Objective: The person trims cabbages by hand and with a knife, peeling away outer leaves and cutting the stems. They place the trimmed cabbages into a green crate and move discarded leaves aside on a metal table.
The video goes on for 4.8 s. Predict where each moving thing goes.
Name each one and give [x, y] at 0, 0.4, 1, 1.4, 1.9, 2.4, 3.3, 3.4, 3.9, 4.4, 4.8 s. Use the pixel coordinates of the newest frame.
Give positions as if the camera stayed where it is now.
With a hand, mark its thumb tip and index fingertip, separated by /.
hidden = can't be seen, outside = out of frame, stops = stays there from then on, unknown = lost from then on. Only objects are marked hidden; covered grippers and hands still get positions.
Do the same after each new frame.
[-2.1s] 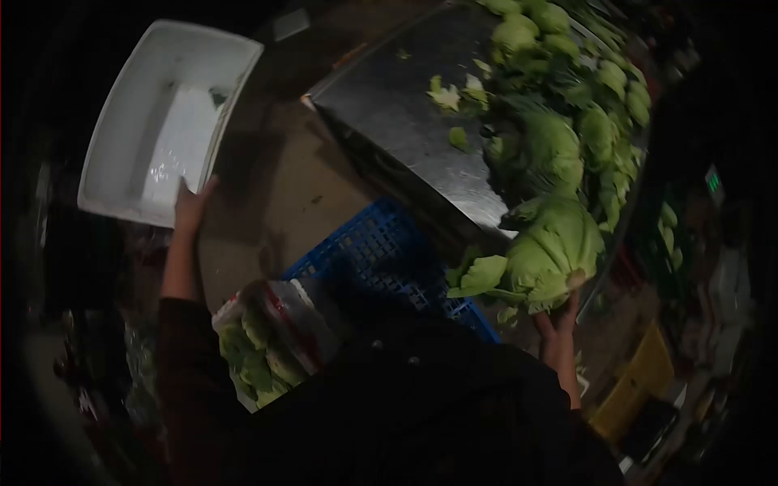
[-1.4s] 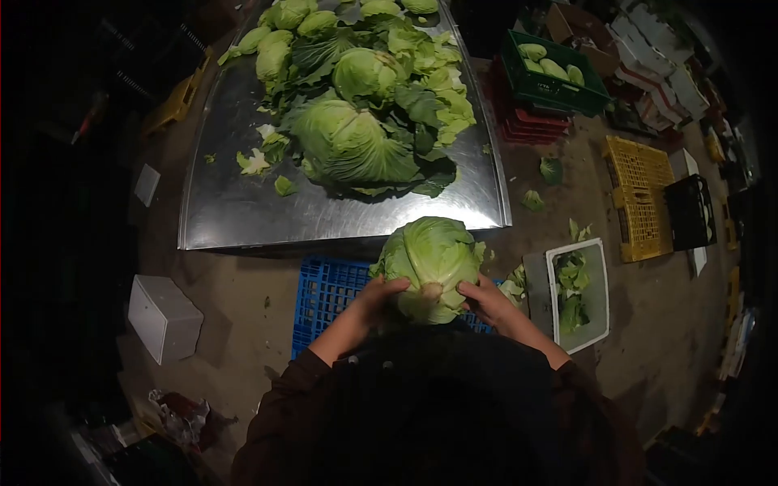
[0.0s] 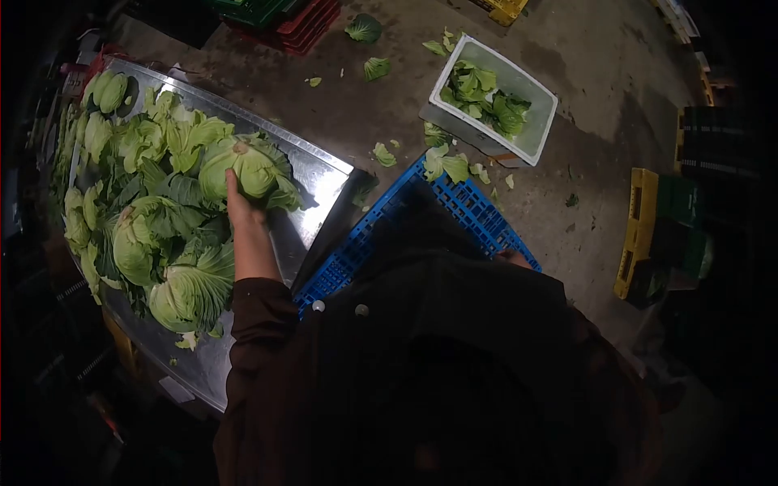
round green cabbage: [246, 171] [244, 176] [239, 185] [245, 144] [241, 178] [133, 39] hidden hidden hidden [227, 170] [228, 175]
blue plastic pallet: [419, 237] [425, 193] [333, 218] stops
pile of pale cabbage leaves: [180, 134] [180, 134] [180, 134] [180, 134] [180, 134] [180, 134] [180, 134] [180, 134] [180, 134] [164, 145] [179, 146]
left hand: [225, 169]/[242, 164] [226, 173]/[240, 172] [222, 186]/[236, 193] [234, 146]/[253, 126] [231, 188]/[234, 206] [111, 53]/[88, 74] unknown
right hand: [495, 257]/[497, 259] [501, 210]/[501, 210] unknown

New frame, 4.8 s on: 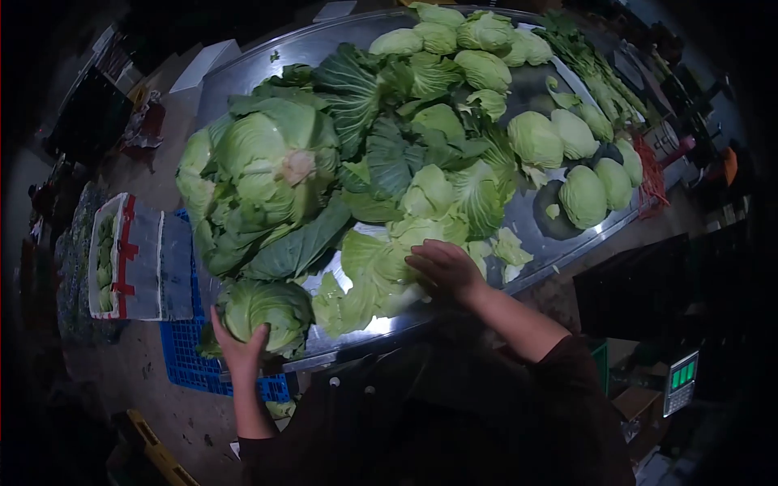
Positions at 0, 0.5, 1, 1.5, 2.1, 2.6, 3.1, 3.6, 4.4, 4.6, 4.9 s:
round green cabbage: [265, 316] [268, 313] [285, 321] [291, 318] [294, 326] [354, 272] [366, 281] [374, 275] [377, 271] stops
red-handled cleaver: hidden hidden [510, 178] [523, 257] [439, 280] [443, 265] [425, 257] [438, 277] [438, 274] [450, 284] [445, 279]
pile of pale cabbage leaves: [399, 258] [402, 252] [402, 252] [402, 252] [452, 242] [507, 221] stops
left hand: [265, 329]/[214, 304] [259, 320]/[226, 304] [265, 333]/[249, 330] [277, 333]/[267, 318] [273, 350]/[263, 327] [356, 282]/[334, 266] [381, 280]/[370, 278] [384, 273]/[387, 268] [382, 262]/[390, 266] [388, 270]/[382, 264] [386, 267]/[352, 265]
right hand: [424, 281]/[410, 260] [519, 185]/[525, 178] [505, 184]/[509, 177] [523, 287]/[526, 272] [479, 313]/[472, 312] [477, 318]/[472, 307] [459, 297]/[458, 279] [472, 332]/[473, 308] [471, 320]/[476, 304] [481, 337]/[482, 322] [475, 318]/[481, 304]

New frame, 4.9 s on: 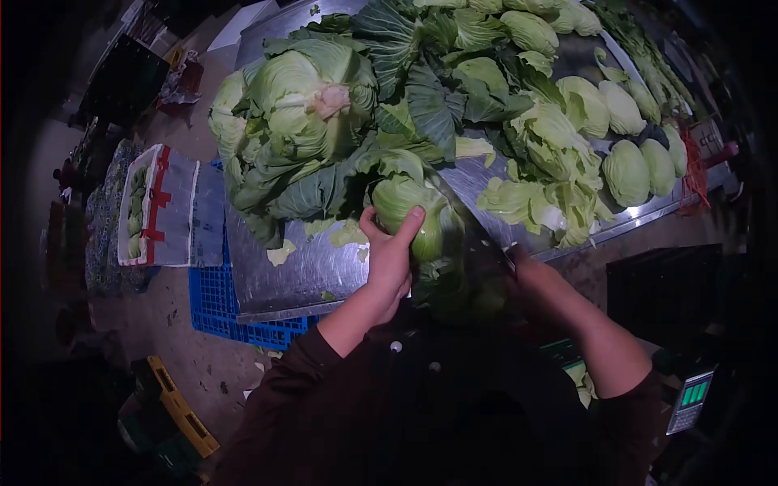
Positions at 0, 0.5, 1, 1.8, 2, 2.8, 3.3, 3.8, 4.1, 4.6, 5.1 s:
round green cabbage: [413, 214] [409, 222] [396, 229] [406, 189] [411, 200] [386, 224] [403, 176] [384, 212] [440, 224] [575, 168] [599, 166]
red-handled cleaver: [477, 227] [472, 227] [469, 232] [541, 214] stops
cabbage stem end with outer leaves: hidden [456, 278] [458, 272] [481, 217] [481, 209] [504, 198] stops
left hand: [416, 207]/[381, 206] [410, 217]/[378, 208] [369, 225]/[373, 213] [387, 218]/[358, 166] [414, 247]/[397, 181] [400, 278]/[418, 264] [373, 271]/[382, 259] [357, 220]/[372, 193] [334, 199]/[383, 187] [447, 215]/[474, 213] [494, 220]/[494, 200]
right hand: [504, 275]/[512, 262] [496, 279]/[504, 265] [486, 259]/[495, 249] [475, 243]/[468, 219] [479, 208]/[479, 183] [407, 199]/[405, 197] [458, 148]/[428, 153] [442, 212]/[435, 173] [456, 222]/[447, 184] [590, 182]/[580, 157] [623, 178]/[607, 161]

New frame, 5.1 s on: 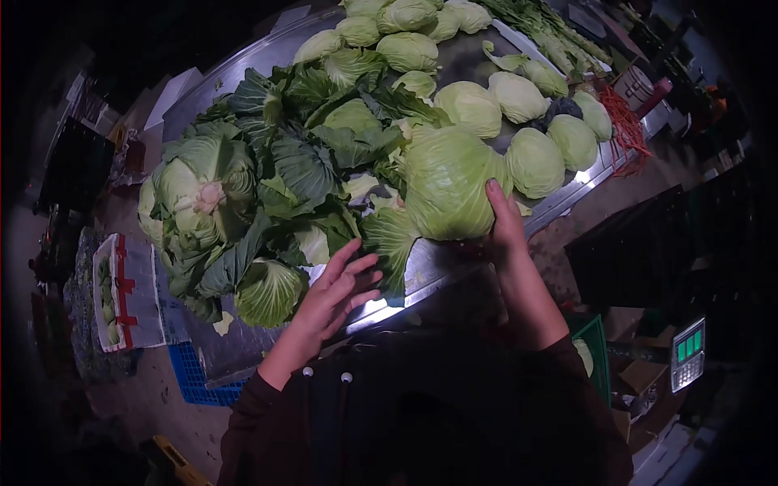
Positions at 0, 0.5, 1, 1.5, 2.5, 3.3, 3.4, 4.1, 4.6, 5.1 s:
round green cabbage: [452, 182] [398, 236] [437, 212] [533, 110] [529, 107] stops
red-handled cleaver: [437, 238] [437, 238] [437, 238] [437, 238] [437, 238] [437, 238] [437, 238] [437, 238] [437, 238] [442, 213]
large leafy cabbage: [202, 192] [202, 192] [202, 192] [202, 192] [202, 192] [202, 192] [201, 196] [269, 185] [257, 273] [277, 277]
left hand: [350, 272]/[361, 247] [381, 244]/[374, 206] [355, 218]/[367, 200] [319, 272]/[333, 263] [289, 283]/[306, 275] [155, 240]/[148, 234] [156, 223]/[149, 219] [238, 255]/[185, 219] [248, 316]/[183, 280] [278, 290]/[228, 280]
right hand: [493, 181]/[479, 167] [446, 216]/[431, 195] [484, 212]/[454, 200] [555, 101]/[544, 107] [550, 96]/[567, 113] [290, 168]/[286, 154] [226, 183]/[227, 161] [264, 164]/[256, 178] [259, 230]/[254, 239] [424, 229]/[430, 216]

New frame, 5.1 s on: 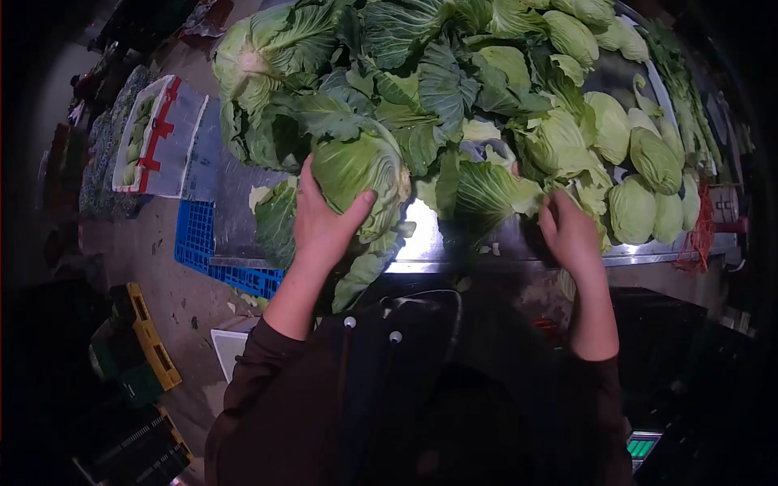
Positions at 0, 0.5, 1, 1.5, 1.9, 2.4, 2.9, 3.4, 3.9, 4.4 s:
red-handled cleaver: [550, 204] [573, 242] [470, 179] [444, 195] [443, 198] [446, 208] [438, 197] [441, 195] [449, 199] [480, 201]
large leafy cabbage: [360, 180] [363, 169] [375, 175] [380, 172] [380, 169] [385, 172] [389, 173] [392, 178] [396, 180] [378, 202]
cabbage stem end with outer leaves: [492, 192] [492, 192] [492, 192] [492, 192] [492, 192] [492, 192] [492, 192] [492, 192] [492, 192] [538, 206]
left hand: [366, 197]/[306, 160] [369, 174]/[317, 145] [376, 180]/[331, 149] [387, 181]/[336, 151] [389, 180]/[336, 150] [399, 192]/[349, 155] [404, 196]/[354, 157] [409, 207]/[355, 163] [413, 208]/[359, 160] [340, 191]/[352, 171]
right hand: [542, 214]/[550, 204] [581, 279]/[588, 269] [471, 274]/[485, 247] [447, 286]/[468, 253] [443, 291]/[465, 259] [451, 284]/[466, 251] [449, 252]/[459, 224] [455, 266]/[466, 239] [462, 268]/[472, 248] [514, 251]/[517, 226]

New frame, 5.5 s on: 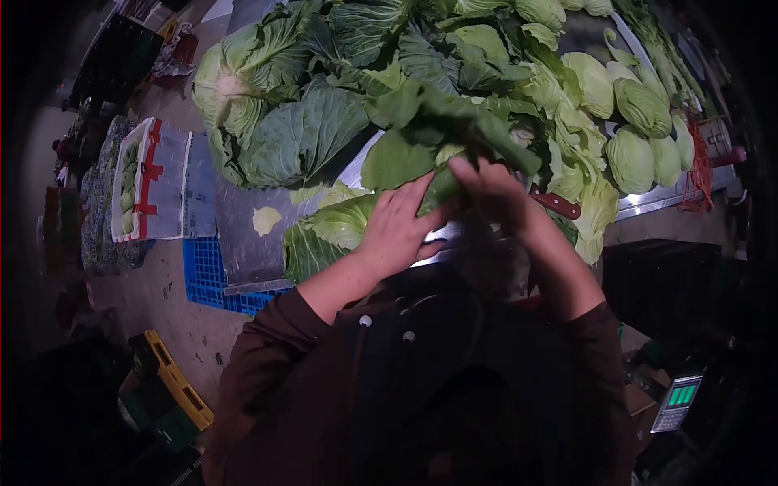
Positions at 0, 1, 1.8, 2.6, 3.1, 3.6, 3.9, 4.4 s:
large leafy cabbage: [425, 180] [435, 192] [411, 183] [387, 203] [393, 221] [413, 224] [400, 223] [395, 224]
broad green cabbage leaf: hidden hidden hidden [376, 171] [398, 202] [474, 79] [470, 85] [470, 85]
dark veined cabbage leaf: [459, 122] [483, 104] stops
left hand: [436, 238]/[454, 203] [403, 157]/[396, 150] [368, 169]/[372, 147] [406, 207]/[403, 147] [410, 235]/[417, 181] [407, 263]/[417, 219] [418, 252]/[427, 211] [401, 257]/[409, 218]
right hand: [455, 159]/[454, 165] [455, 256]/[454, 249] [467, 240]/[466, 220] [451, 196]/[436, 134] [408, 187]/[406, 146] [488, 68]/[522, 53] [406, 174]/[409, 143] [382, 183]/[385, 185]

